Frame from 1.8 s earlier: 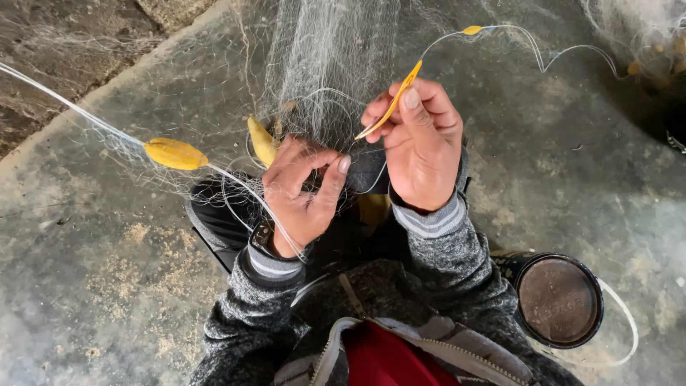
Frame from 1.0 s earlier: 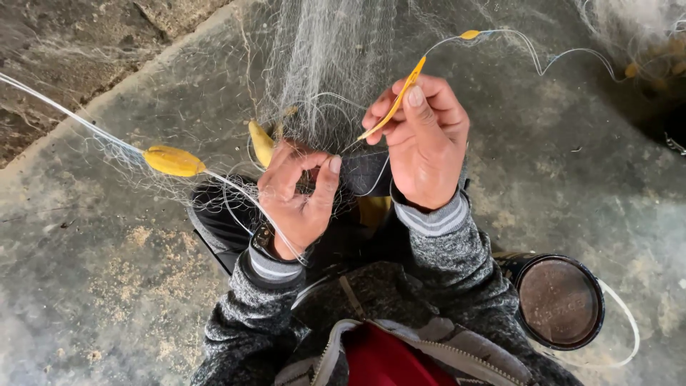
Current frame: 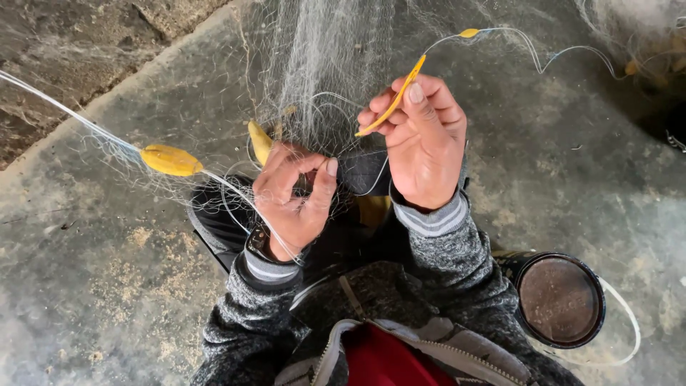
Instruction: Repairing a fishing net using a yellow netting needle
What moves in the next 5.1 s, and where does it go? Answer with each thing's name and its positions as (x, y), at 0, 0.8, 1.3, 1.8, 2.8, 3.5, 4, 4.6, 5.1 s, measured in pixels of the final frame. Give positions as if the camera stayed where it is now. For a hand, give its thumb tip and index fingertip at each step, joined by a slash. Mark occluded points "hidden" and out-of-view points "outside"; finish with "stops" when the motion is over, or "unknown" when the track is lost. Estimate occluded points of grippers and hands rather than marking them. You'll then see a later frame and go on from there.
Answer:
yellow netting needle: (397, 101) (339, 141) (326, 162) (322, 171) (381, 115) (336, 109) (283, 136) (333, 133) (350, 124)
white fishing net with yellow floats: (324, 109) (312, 105) (312, 106) (313, 108) (314, 113) (295, 120) (278, 126) (286, 123) (297, 114)
left hand: (331, 160)/(326, 167) (328, 147)/(325, 148) (314, 149)/(314, 148) (306, 148)/(302, 156) (270, 197)/(290, 145) (204, 280)/(278, 189) (193, 262)/(288, 170) (192, 243)/(274, 192) (160, 278)/(221, 160)
right hand: (412, 90)/(396, 89) (334, 142)/(324, 147) (341, 186)/(331, 191) (333, 184)/(318, 179) (377, 133)/(372, 126) (337, 128)/(318, 123) (279, 141)/(259, 132) (332, 144)/(322, 142) (356, 138)/(347, 140)

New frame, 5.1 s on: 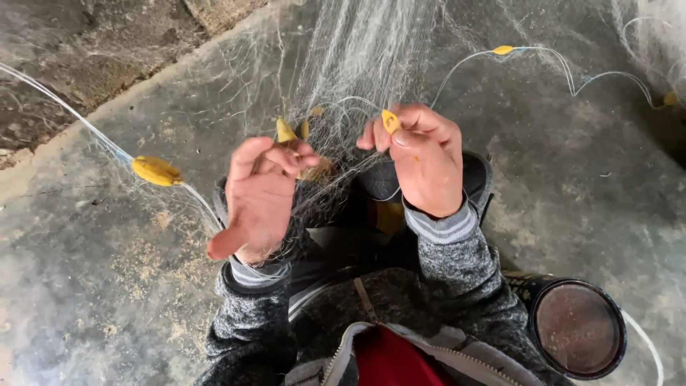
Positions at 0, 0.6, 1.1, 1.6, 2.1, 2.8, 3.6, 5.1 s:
yellow netting needle: (393, 125) (392, 122) (465, 143) (367, 145) (358, 149) (363, 146) (405, 135) (365, 178)
white fishing net with yellow floats: (345, 112) (332, 120) (352, 117) (347, 116) (340, 113) (350, 112) (361, 101) (364, 101)
left hand: (200, 254)/(268, 149) (157, 253)/(264, 184) (220, 253)/(333, 165) (291, 170)/(309, 170) (259, 170)/(280, 179) (224, 183)/(245, 197) (266, 180)/(280, 163) (312, 168)/(309, 157)
right hand: (398, 140)/(388, 142) (396, 133)/(395, 147) (463, 156)/(448, 151) (370, 150)/(355, 151) (365, 162)/(353, 163) (369, 158)/(363, 159) (410, 151)/(398, 148) (372, 180)/(357, 173)

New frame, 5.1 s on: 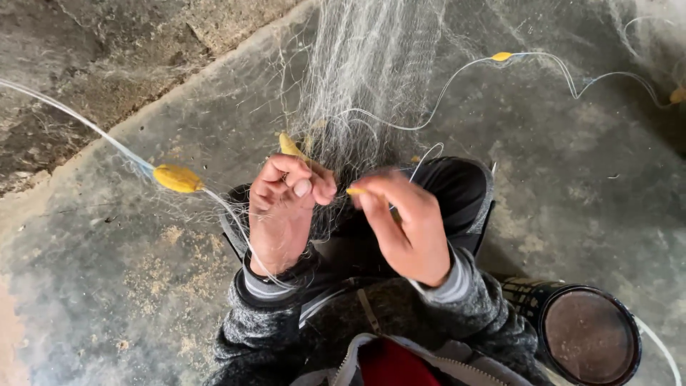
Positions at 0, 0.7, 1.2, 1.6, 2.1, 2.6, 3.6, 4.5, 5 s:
yellow netting needle: (358, 193) (406, 166) (390, 151) (328, 206) (351, 180) (380, 164) (374, 72) (363, 169) (296, 140)
white fishing net with yellow floats: (354, 120) (350, 122) (342, 123) (343, 125) (340, 126) (336, 131) (312, 138) (308, 106) (271, 82)
left hand: (307, 185)/(305, 175) (276, 183)/(295, 183) (242, 191)/(266, 190) (281, 182)/(298, 176) (281, 196)/(286, 188) (237, 219)/(292, 174) (242, 266)/(231, 141) (192, 195)/(239, 137) (171, 139)/(208, 121)
right hand: (365, 195)/(350, 189) (389, 177)/(364, 169) (376, 154)/(356, 156) (338, 208)/(330, 193) (349, 179)/(342, 171) (372, 172)/(355, 164) (358, 102)/(360, 104) (355, 171)/(352, 172) (294, 141)/(298, 142)

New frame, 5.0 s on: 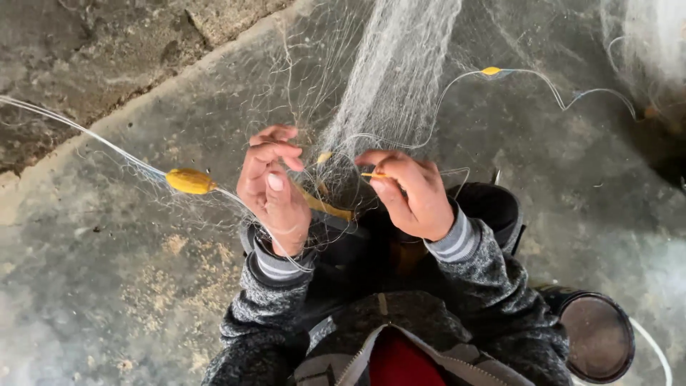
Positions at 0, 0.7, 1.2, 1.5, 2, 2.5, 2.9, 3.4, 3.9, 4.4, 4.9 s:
yellow netting needle: (377, 176) (437, 166) (450, 177) (444, 188) (445, 215) (442, 260) (432, 246) (444, 245) (451, 239) (468, 292) (337, 325)
white fishing net with yellow floats: (367, 120) (396, 133) (418, 137) (409, 144) (407, 161) (399, 164) (393, 172) (408, 170) (412, 165) (400, 169) (390, 180)
left hand: (270, 177)/(296, 154) (250, 154)/(310, 144) (248, 189)/(333, 148) (235, 210)/(325, 160) (236, 259)/(361, 205) (251, 283)/(353, 219) (229, 285)/(338, 225) (254, 269)/(355, 205) (256, 294)/(357, 213) (312, 307)/(354, 226) (305, 271)/(358, 260)
right hand: (377, 178)/(378, 177) (433, 166)/(424, 174) (446, 177)/(437, 183) (440, 189)/(432, 190) (443, 217)/(435, 214) (435, 259)/(421, 258) (427, 248)/(425, 245) (440, 248)/(435, 243) (447, 240)/(437, 239) (474, 302)/(452, 282) (364, 323)/(350, 312)

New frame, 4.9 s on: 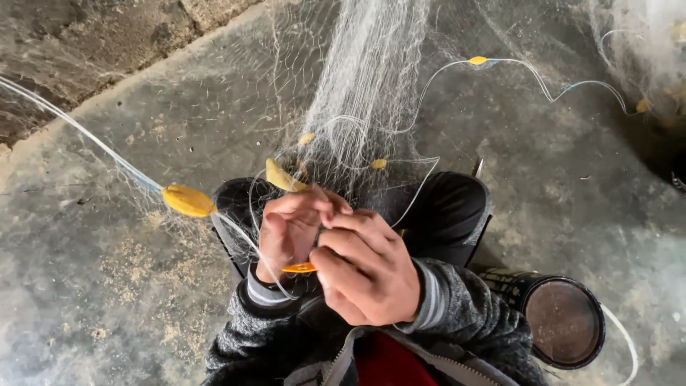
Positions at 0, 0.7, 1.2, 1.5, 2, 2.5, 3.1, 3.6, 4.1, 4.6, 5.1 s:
yellow netting needle: (304, 267) (366, 177) (380, 178) (379, 180) (381, 185) (421, 197) (362, 110) (403, 139) (301, 123) (335, 164) (380, 174)
white fishing net with yellow floats: (354, 127) (354, 126) (339, 127) (333, 134) (340, 136) (343, 135) (327, 138) (329, 142) (315, 153) (317, 145) (323, 145)
left hand: (274, 221)/(328, 212) (225, 223)/(283, 216) (200, 217)/(243, 201) (176, 229)/(231, 215) (162, 242)/(232, 230) (196, 239)/(261, 232) (186, 223)/(249, 220) (186, 219)/(246, 208) (201, 236)/(262, 223) (176, 219)/(239, 206) (171, 230)/(236, 225)
right hand: (330, 264)/(317, 255) (374, 185)/(356, 188) (386, 185)/(374, 187) (389, 188)/(374, 192) (391, 192)/(376, 193) (427, 199)/(410, 186) (365, 129)/(348, 114) (399, 155)/(398, 141) (306, 125)/(287, 112) (344, 175)/(331, 166) (382, 179)/(370, 168)

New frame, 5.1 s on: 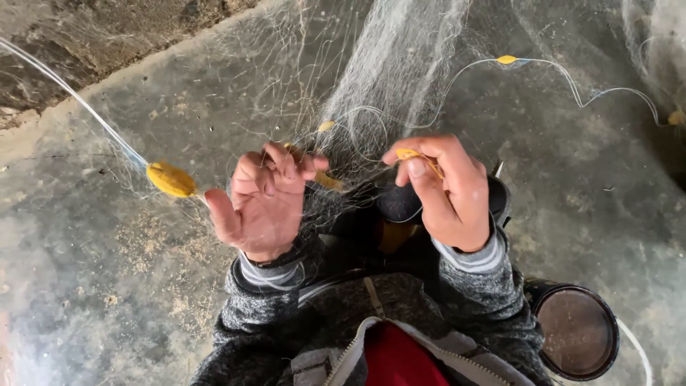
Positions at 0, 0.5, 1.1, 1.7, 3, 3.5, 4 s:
yellow netting needle: (416, 158) (409, 172) (418, 160) (436, 153) (340, 134) (323, 165) (304, 236)
white fishing net with yellow floats: (362, 122) (357, 125) (358, 130) (345, 132) (331, 133) (332, 131) (340, 133)
left hand: (205, 195)/(268, 197) (182, 196)/(250, 198) (193, 221)/(266, 214) (185, 207)/(257, 209) (180, 221)/(255, 214) (177, 200)/(253, 206) (175, 201)/(253, 208)
right hand: (418, 162)/(405, 151) (408, 177)/(396, 166) (426, 170)/(418, 160) (439, 161)/(434, 157) (367, 124)/(350, 117) (335, 156)/(325, 147) (305, 260)/(299, 261)

